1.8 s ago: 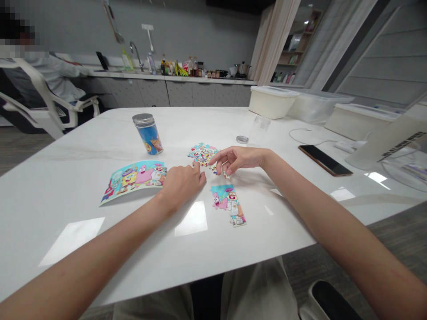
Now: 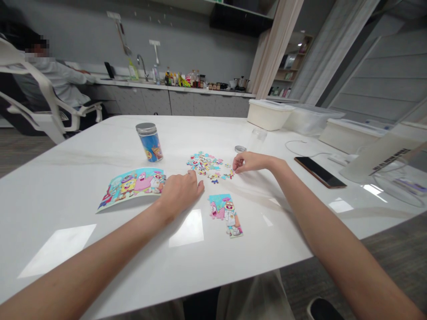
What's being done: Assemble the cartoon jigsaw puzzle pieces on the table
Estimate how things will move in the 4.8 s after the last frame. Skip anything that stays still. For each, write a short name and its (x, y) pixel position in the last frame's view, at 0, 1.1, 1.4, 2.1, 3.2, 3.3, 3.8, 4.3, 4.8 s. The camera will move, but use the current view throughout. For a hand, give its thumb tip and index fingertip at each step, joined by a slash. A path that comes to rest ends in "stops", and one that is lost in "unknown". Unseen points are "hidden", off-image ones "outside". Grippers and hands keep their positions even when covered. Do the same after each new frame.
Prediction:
right hand: (236, 174)/(235, 172) (226, 167)/(227, 164) (226, 170)/(224, 167) (225, 171)/(221, 168) (227, 173)/(224, 166) (227, 173)/(223, 166) (225, 173)/(224, 166) (225, 172)/(223, 167) (222, 168)/(226, 171)

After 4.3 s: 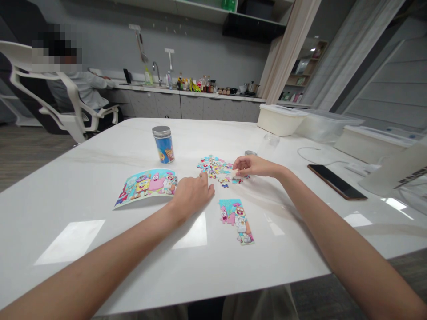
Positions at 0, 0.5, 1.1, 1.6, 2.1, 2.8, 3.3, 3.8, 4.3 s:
pink jigsaw piece: hidden hidden hidden hidden hidden (233, 166) (230, 165) (228, 170) (228, 174)
right hand: (235, 176)/(233, 172) (233, 172)/(236, 176) (235, 175)/(231, 174) (238, 174)/(237, 174) (236, 164)/(230, 162) (234, 166)/(234, 166) (230, 164)/(230, 163) (228, 171)/(227, 169) (228, 174)/(228, 172)

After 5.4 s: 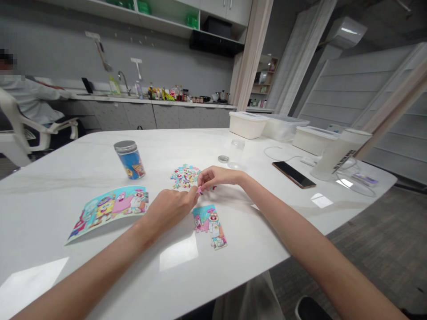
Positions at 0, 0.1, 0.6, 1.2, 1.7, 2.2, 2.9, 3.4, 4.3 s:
left hand: (193, 196)/(188, 196) (194, 197)/(187, 197) (192, 197)/(188, 198) (181, 197)/(188, 199) (182, 197)/(190, 197) (196, 192)/(197, 192) (201, 193)/(199, 198) (205, 199)/(199, 203) (201, 195)/(200, 198)
right hand: (200, 191)/(199, 189) (201, 191)/(200, 188) (201, 193)/(201, 191) (201, 193)/(202, 191) (202, 194)/(201, 191) (202, 194)/(202, 190) (205, 197)/(204, 192) (204, 196)/(204, 194) (205, 200)/(206, 197)

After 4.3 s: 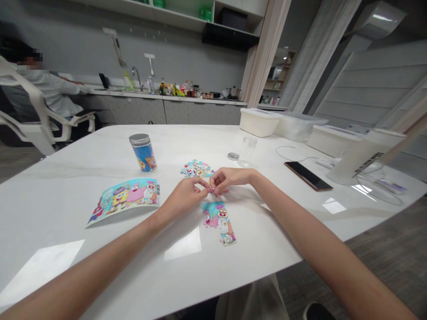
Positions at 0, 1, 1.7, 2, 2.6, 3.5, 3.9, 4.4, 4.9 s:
pink jigsaw piece: (211, 190) (203, 191) (201, 195) (202, 197) hidden hidden (197, 188) stops
left hand: (210, 190)/(209, 194) (203, 190)/(201, 194) (199, 190)/(198, 191) (202, 194)/(200, 196) (193, 191)/(193, 191) (192, 192)/(189, 192) (192, 191)/(190, 188) (192, 192)/(188, 196) (192, 193)/(189, 197)
right hand: (214, 196)/(215, 193) (213, 165)/(214, 166) (214, 178)/(212, 177) (213, 185)/(212, 184) (214, 185)/(213, 184) (215, 182)/(213, 183) (225, 172)/(219, 173) (222, 184)/(214, 185) (221, 186)/(212, 186)

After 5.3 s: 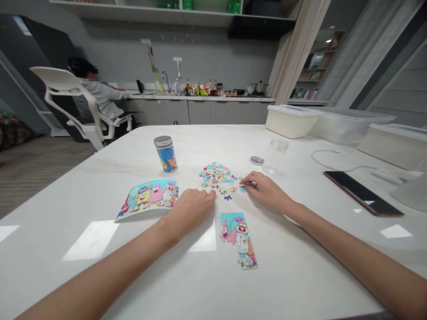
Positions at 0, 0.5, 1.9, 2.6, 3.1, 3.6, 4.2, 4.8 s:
pink jigsaw piece: (216, 196) (216, 196) (216, 196) (216, 193) (229, 196) (230, 198) (229, 200) (235, 242)
left hand: (208, 197)/(204, 203) (206, 195)/(200, 197) (197, 188)/(197, 189) (213, 193)/(212, 193) (232, 192)/(224, 197) (238, 199)/(228, 204) (228, 197)/(224, 202) (233, 240)/(233, 247)
right hand: (248, 185)/(240, 186) (254, 181)/(246, 181) (247, 185)/(245, 188) (248, 186)/(242, 187) (230, 198)/(228, 196) (230, 198)/(224, 197) (232, 200)/(229, 196) (254, 227)/(238, 245)

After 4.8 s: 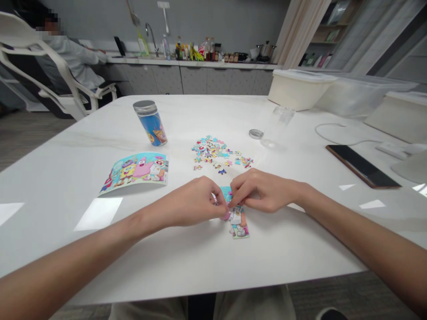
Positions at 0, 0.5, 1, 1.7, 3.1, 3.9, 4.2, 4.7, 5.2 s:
partly assembled cartoon jigsaw section: (234, 213) (234, 213) (234, 213) (234, 213) (234, 213) (234, 213) (231, 210) (233, 209) (228, 206)
left hand: (225, 213)/(224, 220) (217, 215)/(217, 212) (218, 219)/(223, 221) (218, 223)/(220, 232) (214, 222)/(223, 216) (210, 207)/(211, 190) (212, 210)/(212, 192) (214, 209)/(212, 192) (208, 204)/(209, 187)
right hand: (248, 200)/(230, 217) (243, 203)/(230, 219) (248, 202)/(231, 219) (245, 203)/(231, 218) (246, 203)/(233, 219) (243, 169)/(232, 174) (242, 170)/(233, 175) (241, 171)/(232, 176) (250, 158)/(243, 157)

